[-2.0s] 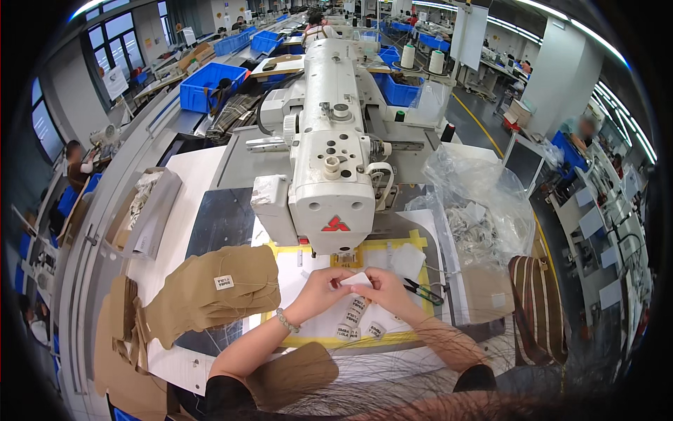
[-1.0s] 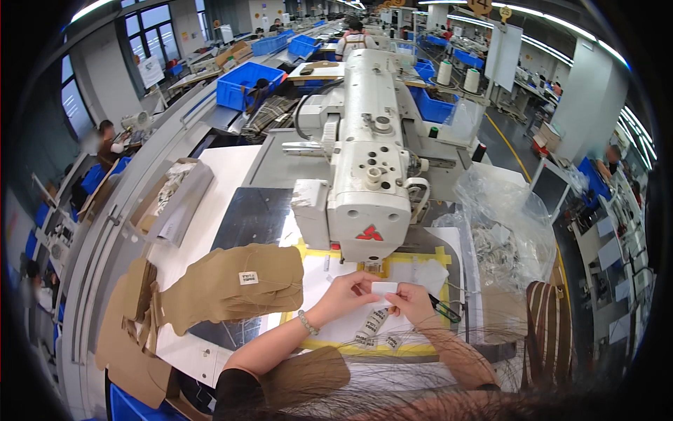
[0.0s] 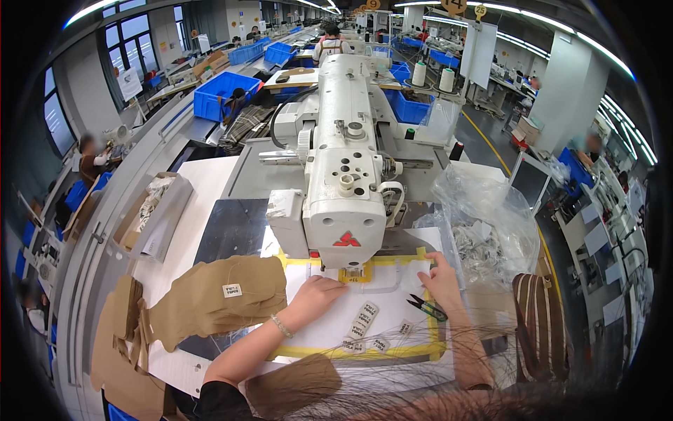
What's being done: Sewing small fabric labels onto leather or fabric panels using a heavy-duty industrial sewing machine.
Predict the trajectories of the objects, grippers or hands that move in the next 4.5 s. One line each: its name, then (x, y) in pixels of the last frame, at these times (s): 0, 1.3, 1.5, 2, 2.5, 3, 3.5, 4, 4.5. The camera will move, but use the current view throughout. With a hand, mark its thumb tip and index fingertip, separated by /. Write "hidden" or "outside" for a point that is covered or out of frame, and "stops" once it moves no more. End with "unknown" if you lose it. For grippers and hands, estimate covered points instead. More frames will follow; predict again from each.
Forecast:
tan fabric panel: (293, 384) (293, 384) (293, 384) (293, 384) (293, 384) (297, 387) (309, 376) (322, 369) (317, 368)
stack of tan fabric panels: (293, 386) (293, 386) (293, 386) (293, 386) (293, 386) (297, 389) (309, 378) (318, 371) (314, 370)
left hand: (338, 298)/(345, 289) (338, 316)/(343, 283) (339, 318)/(347, 285) (342, 318)/(351, 283) (344, 318)/(351, 283) (299, 384)/(289, 367) (304, 373)/(293, 359) (326, 356)/(332, 338) (357, 364)/(353, 350)
right hand: (420, 275)/(427, 260) (370, 302)/(362, 287) (372, 301)/(362, 287) (374, 300)/(362, 286) (378, 313)/(368, 294) (329, 374)/(321, 350) (343, 371)/(342, 364) (363, 369)/(361, 354) (370, 366)/(359, 357)

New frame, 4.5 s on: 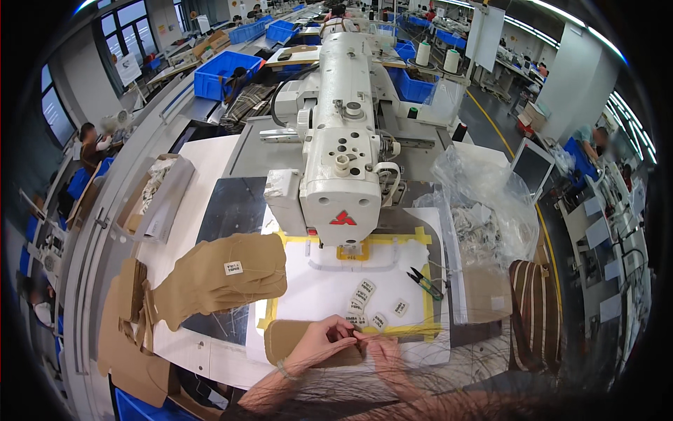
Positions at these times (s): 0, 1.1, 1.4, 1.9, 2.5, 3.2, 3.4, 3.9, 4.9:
tan fabric panel: (316, 344) (326, 344) (328, 339) (350, 260) (352, 253) stops
left hand: (355, 341)/(351, 327) (305, 354)/(309, 320) (297, 336)/(303, 324) (314, 255)/(318, 248) (316, 243)/(314, 239) (317, 274)/(318, 252) (320, 284)/(319, 257) (320, 285)/(318, 257) (321, 284)/(324, 266)
right hand: (367, 343)/(357, 334) (366, 349)/(363, 338) (374, 335)/(368, 327) (386, 250)/(381, 246) (386, 242)/(382, 239) (384, 274)/(385, 258) (381, 287)/(384, 267) (385, 285)/(387, 267) (366, 280)/(363, 273)

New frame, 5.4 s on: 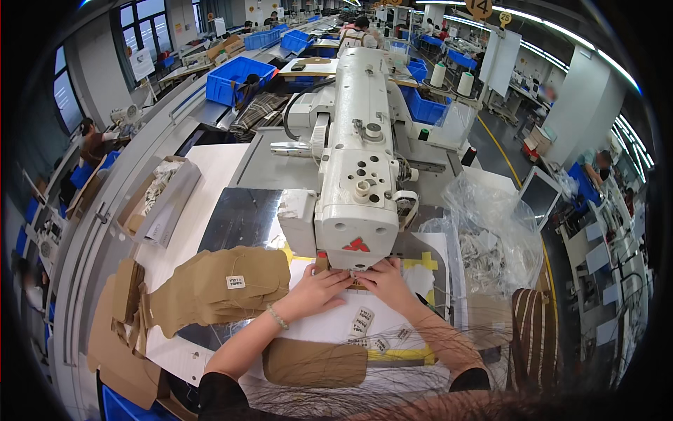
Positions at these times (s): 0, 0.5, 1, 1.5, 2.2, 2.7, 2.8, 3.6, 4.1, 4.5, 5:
green and black thread snips: (424, 302) (424, 302) (424, 302) (424, 302) (424, 302) (424, 302) (424, 302) (423, 314) (423, 319) (433, 318) (398, 286)
tan fabric panel: (356, 274) (356, 274) (353, 273) (350, 274) (345, 266) (359, 264) (359, 264) (348, 271) (349, 266) (349, 262) (344, 263)
left hand: (342, 302)/(350, 281) (345, 300)/(349, 275) (329, 291)/(330, 272) (324, 289)/(326, 271) (316, 284)/(317, 270) (339, 295)/(347, 272) (340, 293)/(348, 271) (339, 292)/(345, 276) (340, 287)/(347, 272) (338, 282)/(345, 268) (315, 265)/(310, 253)
right hand: (361, 281)/(359, 277) (364, 286)/(358, 279) (369, 285)/(360, 279) (369, 288)/(359, 279) (372, 285)/(360, 269) (370, 296)/(367, 277) (368, 297)/(365, 277) (369, 311)/(375, 300) (414, 320)/(417, 315) (422, 311)/(426, 305) (384, 282)/(382, 269)

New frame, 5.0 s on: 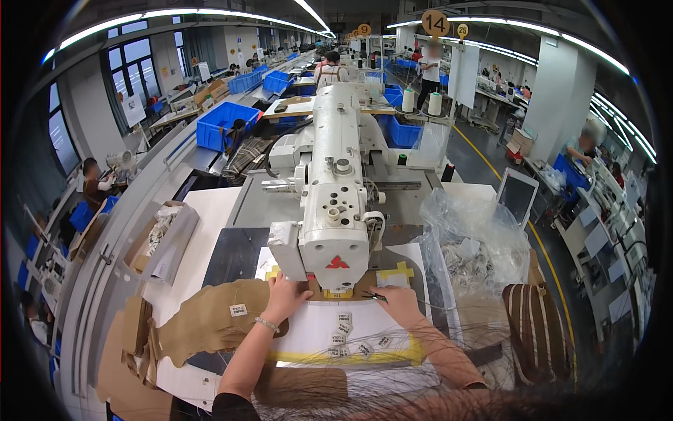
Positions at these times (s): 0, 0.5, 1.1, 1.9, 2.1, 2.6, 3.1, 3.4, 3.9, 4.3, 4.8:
green and black thread snips: (379, 297) (374, 297) (347, 316) (322, 305) (350, 306) (426, 317) (433, 324) stops
tan fabric panel: (336, 288) (345, 292) (273, 310) (244, 308) stops
small printed white label: hidden (346, 292) (281, 313) (251, 314) (246, 314) stops
thin white backing square: hidden hidden hidden hidden hidden hidden hidden hidden (412, 255) (412, 256) (401, 289)
left hand: (310, 293)/(304, 283) (323, 296)/(316, 288) (257, 324)/(247, 310) (232, 321)/(221, 305) (216, 318)/(197, 294) (321, 321)/(325, 306) (367, 333)/(373, 322) (364, 336)/(370, 325) (352, 340)/(361, 323) (360, 355)/(372, 338) (380, 311)/(390, 297)
right hand: (376, 301)/(372, 289) (377, 299)/(377, 295) (353, 324)/(350, 305) (332, 311)/(328, 299) (362, 314)/(361, 299) (429, 325)/(435, 313) (401, 283)/(401, 277) (400, 281)/(399, 276) (407, 281)/(406, 275) (414, 283)/(409, 274) (416, 293)/(404, 278)

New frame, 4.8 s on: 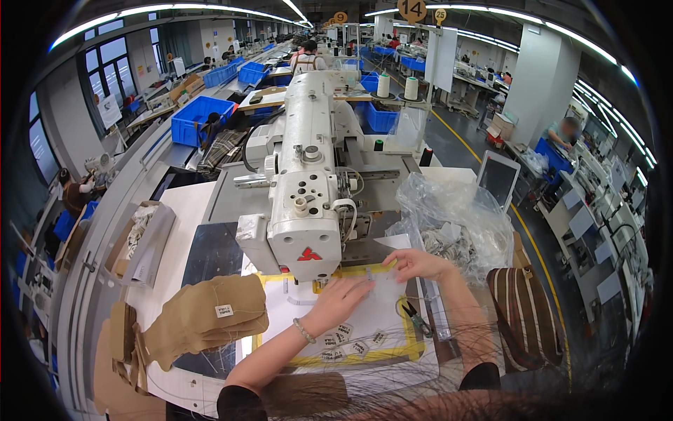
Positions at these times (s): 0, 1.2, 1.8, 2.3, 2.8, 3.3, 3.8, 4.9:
left hand: (360, 300)/(370, 286) (324, 323)/(327, 296) (325, 323)/(328, 296) (326, 323)/(329, 295) (328, 323)/(329, 296) (330, 323)/(332, 295) (329, 322)/(331, 293) (307, 366)/(309, 343)
right hand: (397, 280)/(384, 265) (350, 312)/(343, 296) (350, 313)/(341, 297) (352, 313)/(341, 298) (355, 313)/(342, 299) (357, 312)/(344, 299) (349, 312)/(341, 294) (357, 349)/(350, 326)

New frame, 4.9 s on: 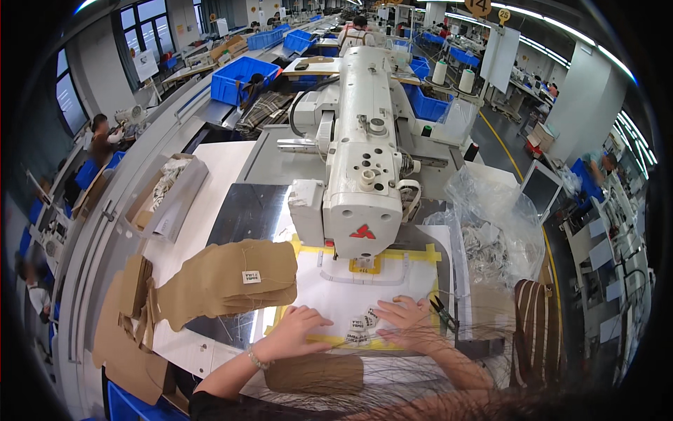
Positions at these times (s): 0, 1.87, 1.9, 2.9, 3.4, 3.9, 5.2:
tan fabric panel: (314, 373) (315, 376) (315, 376) (359, 279) (361, 264) stops
left hand: (326, 347)/(332, 323) (292, 381)/(285, 360) (288, 381)/(281, 358) (318, 280)/(326, 274) (324, 258)/(324, 254) (324, 261)/(322, 257) (328, 295)/(327, 270)
right hand: (378, 336)/(376, 312) (344, 387)/(353, 368) (345, 386)/(354, 368) (391, 273)/(388, 268) (395, 255)/(393, 251) (393, 259)/(391, 253) (395, 296)/(398, 280)

